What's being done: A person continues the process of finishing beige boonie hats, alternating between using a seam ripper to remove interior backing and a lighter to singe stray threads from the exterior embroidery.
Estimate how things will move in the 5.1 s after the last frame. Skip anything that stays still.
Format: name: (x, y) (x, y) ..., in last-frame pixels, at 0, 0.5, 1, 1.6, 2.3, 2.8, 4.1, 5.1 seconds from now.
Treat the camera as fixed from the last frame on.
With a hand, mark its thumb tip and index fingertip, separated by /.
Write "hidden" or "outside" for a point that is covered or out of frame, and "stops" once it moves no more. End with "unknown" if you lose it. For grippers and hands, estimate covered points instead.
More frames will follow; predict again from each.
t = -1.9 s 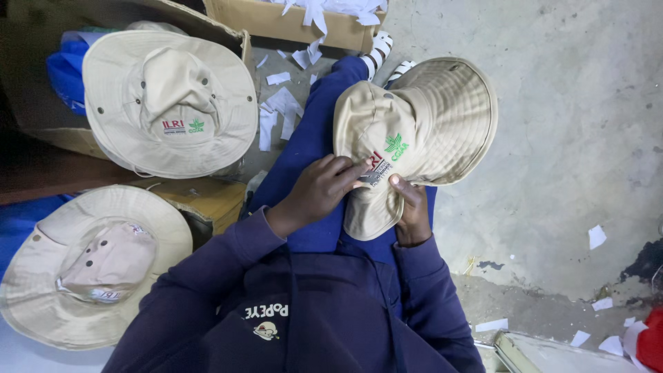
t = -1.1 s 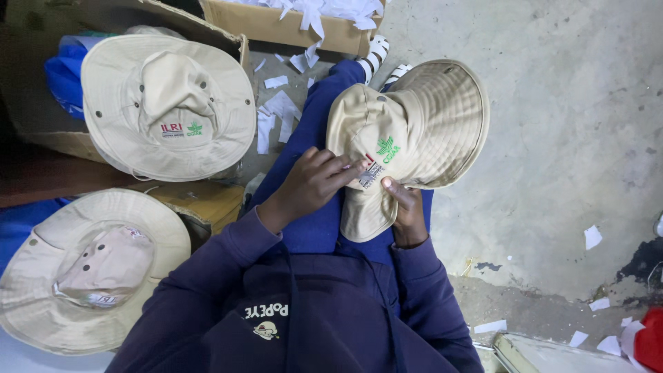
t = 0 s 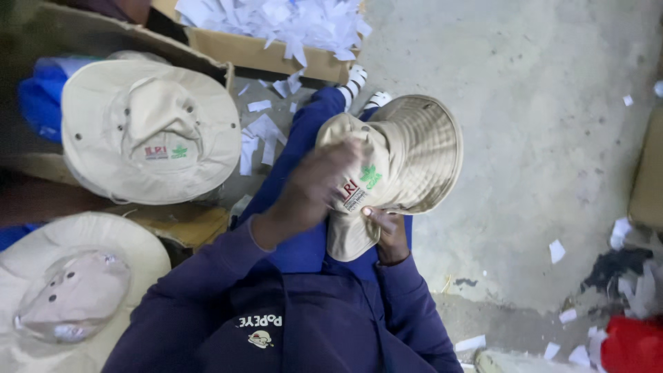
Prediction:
pink thread snips: hidden (347, 202) (369, 200) (354, 195) (348, 190) (343, 193) (350, 192) (361, 217)
left hand: (341, 175)/(356, 155) (352, 200)/(365, 190) (363, 196)/(365, 196) (355, 202)/(365, 190) (362, 198)/(363, 191) (359, 193)/(359, 193) (349, 203)/(360, 184) outside
right hand: (363, 214)/(366, 200) (358, 214)/(363, 200) (357, 215)/(362, 201) (359, 215)/(367, 197) (357, 219)/(361, 209) (359, 216)/(363, 207) (358, 215)/(364, 197) (378, 205)/(361, 218)

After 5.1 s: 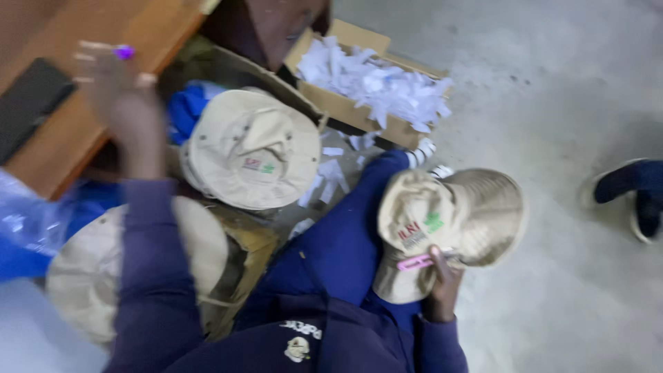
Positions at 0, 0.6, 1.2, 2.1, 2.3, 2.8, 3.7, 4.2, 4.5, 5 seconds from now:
beige boonie hat with embroidered logos: (445, 226) (444, 228) (445, 236) (441, 235) (439, 234) (436, 235) (436, 231) (441, 234) (441, 236) (428, 233)
pink thread snips: (416, 261) (414, 268) (407, 276) (402, 280) (400, 282) (398, 286) (399, 284) (407, 284) (411, 284) (414, 271)
purple lighter: (124, 53) (377, 240) (387, 244) (382, 238) (380, 234) (388, 232) (389, 233) (401, 266) (368, 196) (370, 186)
left hand: (146, 80)/(111, 49) (377, 243)/(367, 251) (393, 249)/(383, 259) (389, 236)/(375, 247) (389, 233)/(377, 244) (397, 235)/(385, 240) (405, 235)/(384, 241) (414, 287)/(414, 278) (389, 214)/(385, 197) (381, 201)/(373, 191)
right hand: (435, 254)/(416, 262) (431, 263)/(438, 248) (415, 267)/(438, 251) (408, 272)/(425, 259) (404, 277)/(422, 264) (393, 286)/(409, 270) (404, 278)/(420, 263) (418, 273)/(422, 270) (421, 273)/(428, 265) (395, 274)/(403, 268)

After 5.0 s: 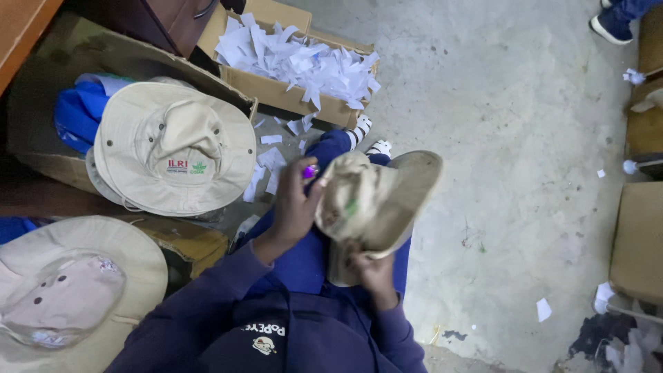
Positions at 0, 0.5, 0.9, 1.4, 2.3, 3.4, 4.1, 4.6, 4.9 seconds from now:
beige boonie hat with embroidered logos: (373, 209) (373, 192) (364, 195) (345, 175) (362, 169) (346, 192) (354, 183) stops
pink thread snips: (366, 248) (366, 234) (348, 244) (342, 226) (238, 167) (321, 200) hidden hidden hidden
purple lighter: (309, 172) (288, 174) outside outside hidden hidden hidden hidden hidden
large piece of white embroidery backing: hidden hidden hidden hidden (354, 203) (351, 214) (365, 209) (369, 200) (368, 206)
left hand: (323, 186)/(312, 176) (286, 195)/(290, 177) outside (322, 229)/(324, 217) (234, 171)/(236, 156) (331, 207)/(333, 208) (354, 208)/(365, 199) (363, 198)/(365, 192) (361, 205)/(361, 203)
right hand: (349, 254)/(355, 247) (364, 227)/(371, 221) (349, 228)/(352, 247) (332, 207)/(339, 190) (356, 252)/(333, 226) (366, 218)/(371, 212) (366, 220)/(369, 221) (346, 217)/(368, 204) (350, 218)/(361, 209)

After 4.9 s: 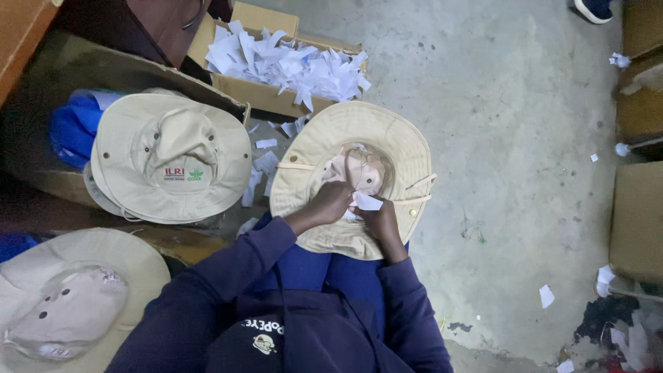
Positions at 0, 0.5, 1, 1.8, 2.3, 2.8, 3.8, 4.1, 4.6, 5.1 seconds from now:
pink thread snips: hidden (356, 198) (343, 202) (321, 207) (276, 142) (294, 73) (337, 195) (338, 195) (361, 192) (368, 185)
large piece of white embroidery backing: (365, 202) (362, 209) (366, 196) (354, 190) (291, 113) (304, 54) hidden hidden hidden hidden
small scrap of white embroidery backing: hidden hidden hidden hidden hidden hidden (368, 205) (368, 207) (373, 200) (377, 194)
left hand: (358, 201)/(358, 199) (355, 211)/(356, 211) (361, 203)/(357, 195) (344, 199)/(346, 193) (286, 128)/(289, 132) (292, 45)/(291, 51) (339, 211)/(345, 198) (343, 208)/(346, 199) (365, 215)/(369, 199) (373, 208)/(376, 195)
right hand: (348, 215)/(358, 206) (352, 219)/(355, 208) (354, 206)/(362, 207) (361, 210)/(363, 200) (347, 212)/(347, 206) (352, 207)/(355, 202) (375, 202)/(370, 207) (373, 210)/(375, 195) (374, 212)/(381, 197) (354, 214)/(368, 218)

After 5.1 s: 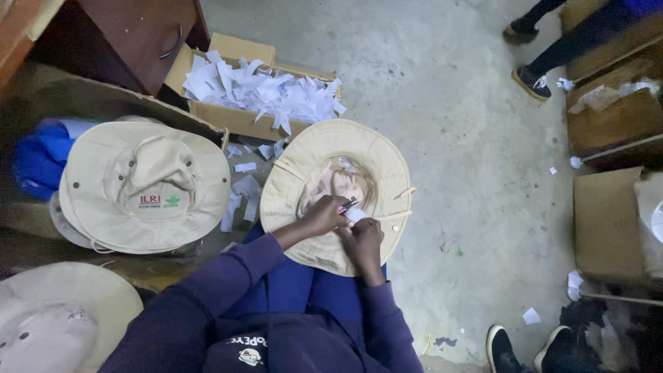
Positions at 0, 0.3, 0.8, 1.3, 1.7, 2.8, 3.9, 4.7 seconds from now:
pink thread snips: (346, 206) (344, 205) (328, 202) (312, 200) (296, 198) (304, 208) hidden (309, 216)
small scrap of white embroidery backing: (355, 214) (354, 210) (327, 179) (311, 196) (298, 210) hidden hidden hidden
left hand: (352, 228)/(354, 215) (357, 222)/(353, 216) (335, 185)/(320, 187) (308, 214)/(317, 208) (295, 212)/(301, 207) (311, 217)/(307, 213) (311, 229)/(316, 231) (311, 226)/(312, 222)
right hand: (334, 235)/(348, 238) (341, 230)/(352, 238) (337, 234)/(344, 233) (336, 230)/(334, 217) (307, 234)/(305, 227) (318, 212)/(318, 208) (323, 204)/(328, 204) (314, 221)/(315, 215)

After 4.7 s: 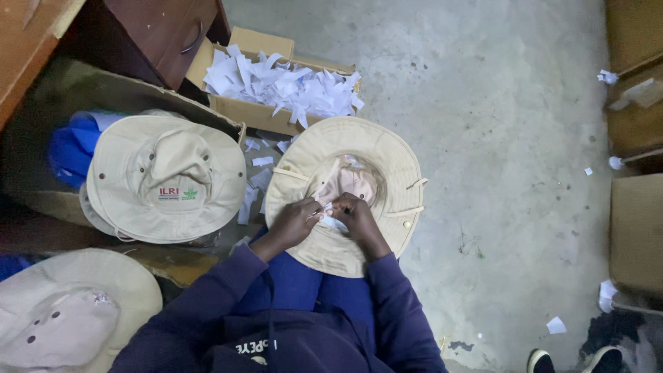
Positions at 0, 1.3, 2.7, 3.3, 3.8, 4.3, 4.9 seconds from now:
beige boonie hat with embroidered logos: (344, 196) (341, 196) (351, 189) (351, 186) (349, 187) (342, 184) (349, 183)
pink thread snips: (320, 212) (324, 207) (318, 202) hidden hidden (268, 177) (316, 177)
left hand: (322, 222)/(323, 218) (326, 225)/(326, 224) (327, 213)/(332, 206) (341, 220)/(354, 198) (309, 199)/(321, 177) (292, 178)/(289, 174) (341, 186)/(340, 182)
right hand: (325, 218)/(326, 212) (323, 215)/(321, 212) (373, 188)/(368, 196) (341, 196)/(331, 194) (359, 188)/(353, 194) (364, 58)/(349, 72) (319, 165)/(311, 177)

